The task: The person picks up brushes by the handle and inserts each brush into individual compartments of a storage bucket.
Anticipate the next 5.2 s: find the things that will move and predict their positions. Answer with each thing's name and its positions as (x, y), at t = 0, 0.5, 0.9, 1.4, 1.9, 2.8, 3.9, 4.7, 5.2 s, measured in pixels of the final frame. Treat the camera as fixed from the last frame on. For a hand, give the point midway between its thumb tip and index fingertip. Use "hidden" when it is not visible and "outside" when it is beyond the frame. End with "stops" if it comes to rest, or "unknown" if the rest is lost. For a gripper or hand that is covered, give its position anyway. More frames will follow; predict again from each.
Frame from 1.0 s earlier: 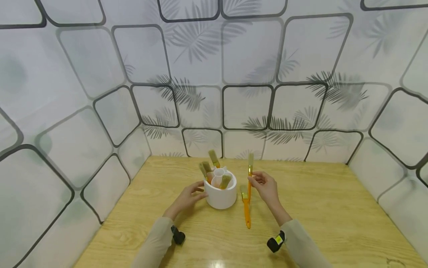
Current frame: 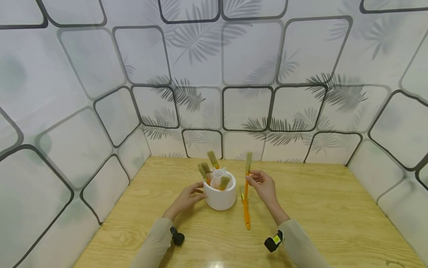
paintbrush with orange handle: (247, 176) (246, 176) (245, 173) (244, 172) (245, 168) (242, 164) (236, 168) (234, 172) (232, 175)
right hand: (247, 175) (247, 174) (245, 173) (245, 171) (245, 168) (242, 164) (237, 169) (233, 174) (232, 176)

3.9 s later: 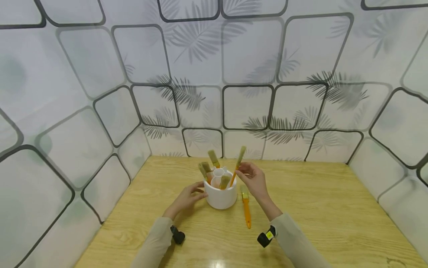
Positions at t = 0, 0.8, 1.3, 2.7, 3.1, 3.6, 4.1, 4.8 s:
paintbrush with orange handle: (237, 167) (234, 171) (233, 174) (236, 177) stops
right hand: (237, 168) (233, 173) (232, 175) (244, 175) (246, 179) (248, 185) (247, 196) (247, 200)

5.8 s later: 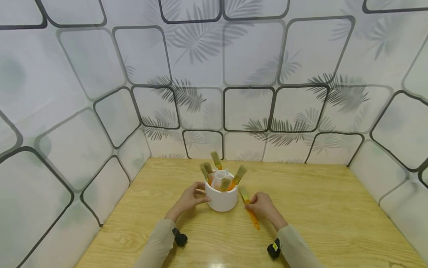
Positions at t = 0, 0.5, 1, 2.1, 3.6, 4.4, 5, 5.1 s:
paintbrush with orange handle: (249, 208) (251, 206) (251, 207) (252, 206) (250, 193) (248, 181) (247, 177) (247, 177)
right hand: (249, 205) (250, 206) (250, 205) (251, 204) (249, 189) (247, 179) (246, 176) (246, 176)

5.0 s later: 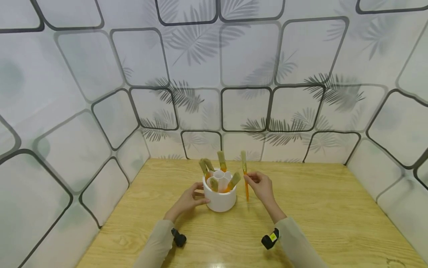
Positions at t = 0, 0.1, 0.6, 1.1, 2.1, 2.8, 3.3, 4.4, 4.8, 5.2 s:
paintbrush with orange handle: (245, 176) (246, 176) (244, 174) (245, 171) (243, 166) (240, 165) (237, 167) (234, 172) stops
right hand: (245, 176) (245, 175) (244, 173) (245, 171) (243, 167) (239, 167) (237, 170) (234, 174) stops

